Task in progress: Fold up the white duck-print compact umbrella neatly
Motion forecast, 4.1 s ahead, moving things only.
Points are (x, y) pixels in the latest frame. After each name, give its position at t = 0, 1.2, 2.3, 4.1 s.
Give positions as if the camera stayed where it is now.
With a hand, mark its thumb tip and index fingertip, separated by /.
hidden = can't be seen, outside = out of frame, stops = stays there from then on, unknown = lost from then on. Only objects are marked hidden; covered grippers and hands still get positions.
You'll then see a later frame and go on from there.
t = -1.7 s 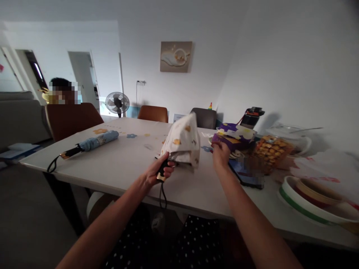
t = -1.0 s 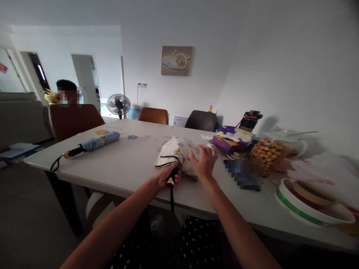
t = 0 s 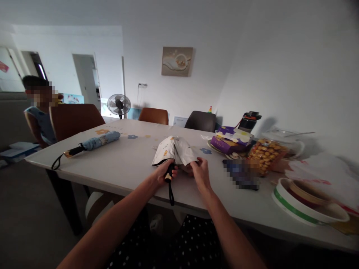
white duck-print compact umbrella: (174, 152) (176, 151) (174, 149) (184, 148)
left hand: (174, 161)/(174, 163) (168, 154)/(172, 162) (171, 157)/(174, 164) (180, 154)/(183, 164)
right hand: (191, 161)/(196, 157) (198, 159)/(193, 161) (164, 144)/(163, 139) (180, 153)/(180, 159)

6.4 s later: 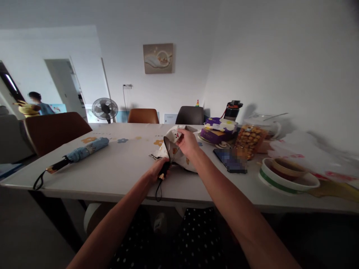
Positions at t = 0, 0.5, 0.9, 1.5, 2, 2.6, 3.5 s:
white duck-print compact umbrella: (175, 152) (180, 152) (182, 152) (166, 137) (169, 138) (179, 132) (173, 135)
left hand: (169, 158)/(170, 165) (175, 157)/(171, 168) (176, 158)/(171, 170) (164, 148)/(168, 156) (170, 155)/(169, 160) (156, 164)/(156, 159) (158, 134)/(153, 136)

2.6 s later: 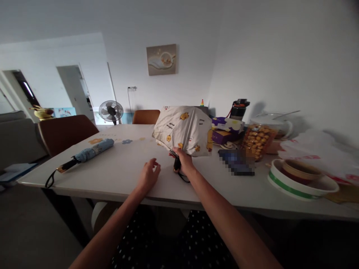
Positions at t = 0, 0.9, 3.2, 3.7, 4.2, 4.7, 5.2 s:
white duck-print compact umbrella: (182, 133) (176, 136) (175, 140) (180, 139) (189, 138) (184, 138) (180, 138)
left hand: (160, 165)/(159, 160) (161, 135)/(156, 137) (154, 118)/(164, 122) (149, 121)/(149, 121) (185, 147)/(190, 142) (161, 145)/(163, 146) (183, 134)/(178, 137)
right hand: (174, 148)/(175, 149) (172, 150)/(174, 154) (168, 160)/(163, 169) (173, 152)/(173, 157) (175, 150)/(176, 156) (173, 148)/(174, 157) (168, 153)/(173, 160)

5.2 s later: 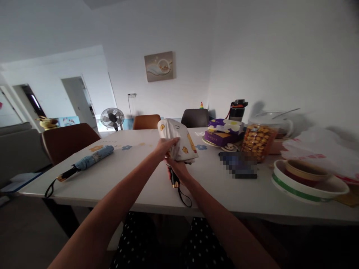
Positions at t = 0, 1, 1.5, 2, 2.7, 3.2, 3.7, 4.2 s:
white duck-print compact umbrella: (176, 142) (170, 143) (182, 144) (184, 147) (173, 146) (171, 147) (163, 147) (160, 150)
left hand: (179, 138)/(174, 141) (164, 127)/(166, 129) (192, 156)/(193, 147) (171, 141)/(172, 141) (152, 155)/(152, 152) (163, 150)/(168, 153) (143, 139)/(148, 148) (138, 146)/(138, 148)

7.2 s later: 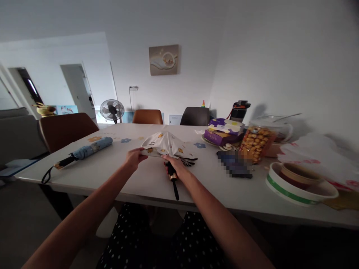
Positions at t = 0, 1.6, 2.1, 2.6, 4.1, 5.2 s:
white duck-print compact umbrella: (167, 147) (171, 146) (171, 145) (170, 144) (176, 141) (168, 146)
left hand: (143, 153)/(144, 148) (137, 147)/(139, 144) (173, 136)/(169, 138) (165, 130)/(163, 132) (196, 147)/(200, 149) (144, 153)/(145, 148)

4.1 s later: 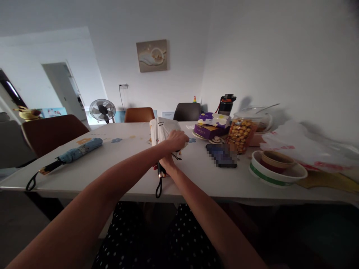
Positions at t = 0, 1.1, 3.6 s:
white duck-print compact umbrella: (164, 137) (157, 143) (158, 143)
left hand: (184, 141)/(188, 144) (134, 151)/(135, 147) (149, 125)/(151, 128)
right hand: (154, 152)/(152, 156) (155, 149)/(158, 156) (150, 159)/(154, 162)

